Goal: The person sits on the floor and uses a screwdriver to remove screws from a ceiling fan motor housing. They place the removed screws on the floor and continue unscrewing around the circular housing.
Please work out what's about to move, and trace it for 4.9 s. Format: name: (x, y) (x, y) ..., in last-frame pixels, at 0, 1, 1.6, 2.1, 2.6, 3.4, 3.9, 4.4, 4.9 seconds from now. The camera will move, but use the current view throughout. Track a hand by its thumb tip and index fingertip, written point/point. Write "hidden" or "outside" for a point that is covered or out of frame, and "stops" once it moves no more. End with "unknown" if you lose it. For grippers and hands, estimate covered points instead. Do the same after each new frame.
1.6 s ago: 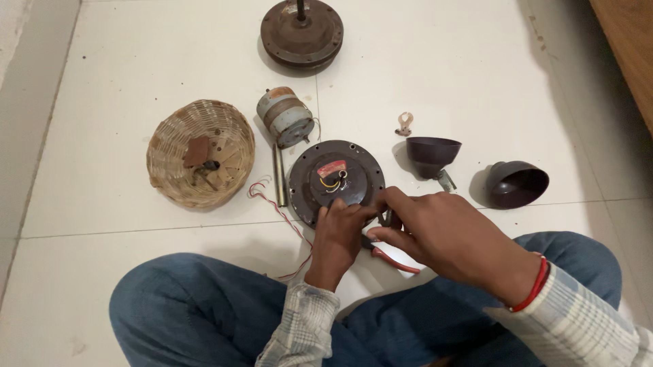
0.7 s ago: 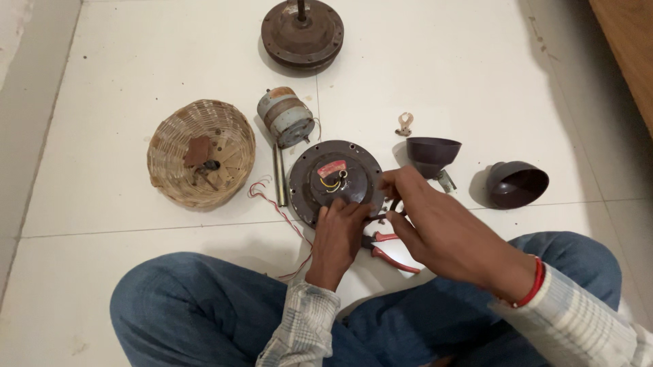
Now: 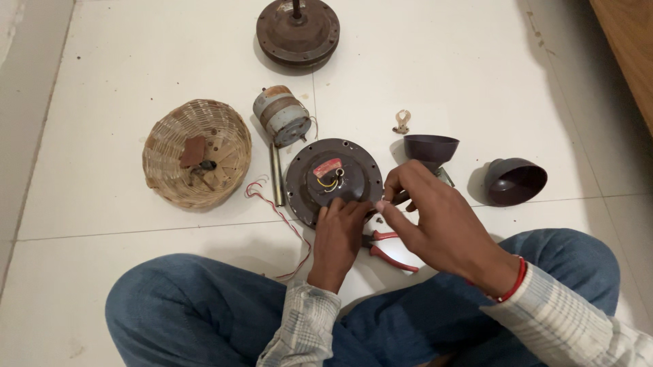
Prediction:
long dark screwdriver with loop handle: (401, 198) (450, 183) (449, 210) (425, 219) (425, 217) (436, 191) (426, 204) (428, 203) (430, 209)
left hand: (362, 216)/(371, 205) (379, 227)/(377, 192) (358, 199)/(354, 189) (346, 194)/(334, 167) (346, 187)/(338, 168) (339, 185)/(284, 174) (345, 187)/(289, 165) (348, 185)/(297, 161) (347, 187)/(299, 159)
right hand: (382, 207)/(392, 193) (475, 185)/(467, 170) (485, 195)/(484, 191) (433, 220)/(437, 205) (401, 231)/(400, 212) (444, 205)/(448, 194) (429, 212)/(432, 204) (432, 211)/(431, 213) (434, 218)/(435, 221)

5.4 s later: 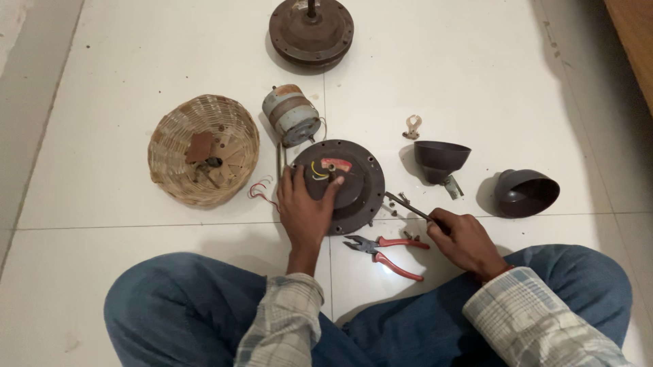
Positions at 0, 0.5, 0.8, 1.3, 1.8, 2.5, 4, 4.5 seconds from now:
dark round fan motor housing with red label: (337, 186) (332, 181) (331, 179) (331, 181) (332, 181) (333, 179) stops
long dark screwdriver with loop handle: (428, 218) (395, 225) (407, 238) (395, 249) (393, 253) (391, 255) (388, 239) (388, 226)
left hand: (340, 180)/(300, 167) (333, 173)/(296, 162) (330, 168)/(296, 167) (333, 172)/(296, 165) (334, 174)/(297, 166) (336, 174)/(295, 167) (333, 171)/(288, 158) (338, 173)/(291, 150)
right hand: (431, 226)/(430, 227) (401, 234)/(398, 234) (409, 245)/(406, 249) (398, 258)/(401, 263) (395, 259)/(390, 271) (392, 261)/(395, 265) (390, 254)/(391, 243) (383, 247)/(403, 243)

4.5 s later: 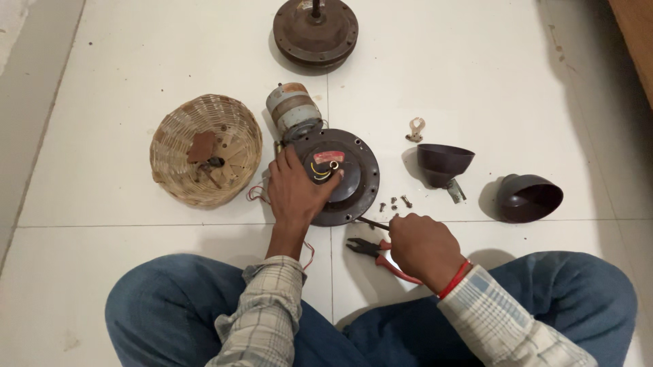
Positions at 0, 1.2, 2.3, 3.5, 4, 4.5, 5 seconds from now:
long dark screwdriver with loop handle: (389, 228) (394, 237) (390, 237) (390, 237) (389, 238) (375, 240) (393, 220)
left hand: (340, 175)/(293, 150) (336, 170)/(286, 152) (332, 170)/(281, 152) (334, 172)/(287, 151) (340, 183)/(288, 151) (341, 187)/(287, 153) (337, 181)/(272, 152)
right hand: (384, 249)/(404, 245) (394, 240)/(383, 242) (386, 243)/(388, 246) (387, 244)/(394, 247) (381, 242)/(385, 247) (371, 240)/(365, 255) (389, 222)/(393, 236)

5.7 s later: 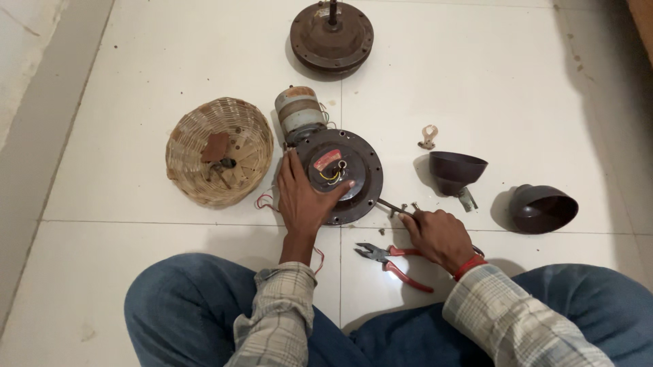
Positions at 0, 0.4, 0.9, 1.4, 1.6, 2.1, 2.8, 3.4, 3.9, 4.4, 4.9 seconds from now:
long dark screwdriver with loop handle: (419, 220) (407, 213) (409, 215) (421, 222) (432, 216) (432, 204) (425, 190) (426, 213) (427, 217) (428, 216) (424, 230)
left hand: (352, 185)/(290, 149) (350, 190)/(287, 151) (350, 190)/(289, 149) (350, 189)/(288, 149) (350, 190)/(287, 151) (351, 189)/(290, 152) (352, 188)/(291, 153) (348, 187)/(288, 153) (348, 189)/(289, 156) (350, 188)/(288, 156) (341, 178)/(288, 162)
right hand: (403, 217)/(416, 227) (400, 213)/(411, 232) (397, 211)/(416, 236) (407, 233)/(413, 235) (443, 233)/(428, 213) (445, 215)/(428, 193) (430, 195)/(438, 194) (426, 213)/(446, 236) (429, 215)/(452, 237) (428, 215)/(445, 239) (425, 236)/(437, 243)

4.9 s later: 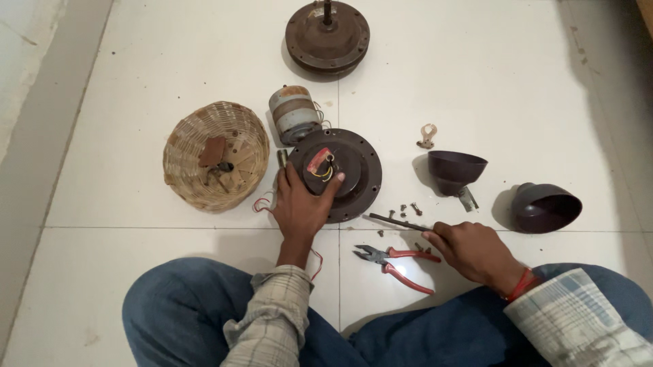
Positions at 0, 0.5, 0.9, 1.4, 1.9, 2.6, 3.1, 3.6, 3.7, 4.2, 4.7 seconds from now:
long dark screwdriver with loop handle: (425, 229) (420, 230) (414, 230) (415, 225) (409, 231) (414, 224) (424, 213) (438, 216) (440, 216) (434, 215) (426, 220)
left hand: (341, 179)/(287, 164) (343, 185)/(286, 182) (336, 186)/(287, 159) (335, 187)/(288, 164) (334, 183)/(287, 164) (344, 191)/(299, 181) (353, 199)/(294, 167) (350, 203)/(295, 166) (350, 204)/(296, 166) (346, 204)/(295, 165) (348, 207)/(303, 164)
right hand: (426, 236)/(440, 242) (420, 234)/(427, 243) (412, 235)/(422, 240) (411, 229)/(422, 235) (405, 223)/(429, 249) (415, 219)/(418, 234) (428, 221)/(427, 211) (434, 221)/(439, 218) (437, 220)/(443, 217) (427, 219)/(444, 222) (421, 220)/(443, 247)

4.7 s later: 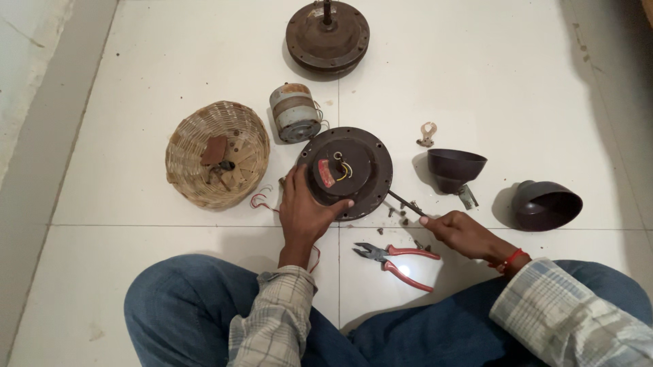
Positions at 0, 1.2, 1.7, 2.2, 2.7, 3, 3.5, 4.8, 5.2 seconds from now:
long dark screwdriver with loop handle: (428, 218) (430, 232) (429, 236) (429, 236) (422, 225) (420, 222) (414, 224) (426, 225) (418, 230)
left hand: (349, 206)/(304, 163) (356, 200)/(302, 171) (358, 199)/(302, 172) (358, 198)/(302, 174) (357, 197)/(304, 178) (356, 200)/(303, 176) (356, 194)/(305, 174) (347, 158)/(347, 156) (355, 159)/(344, 147)
right hand: (422, 218)/(445, 246) (432, 239)/(436, 237) (428, 244)/(435, 242) (427, 244)/(432, 241) (423, 237)/(429, 235) (416, 228)/(427, 229) (410, 224)/(425, 247) (413, 227)/(433, 235) (412, 228)/(425, 253)

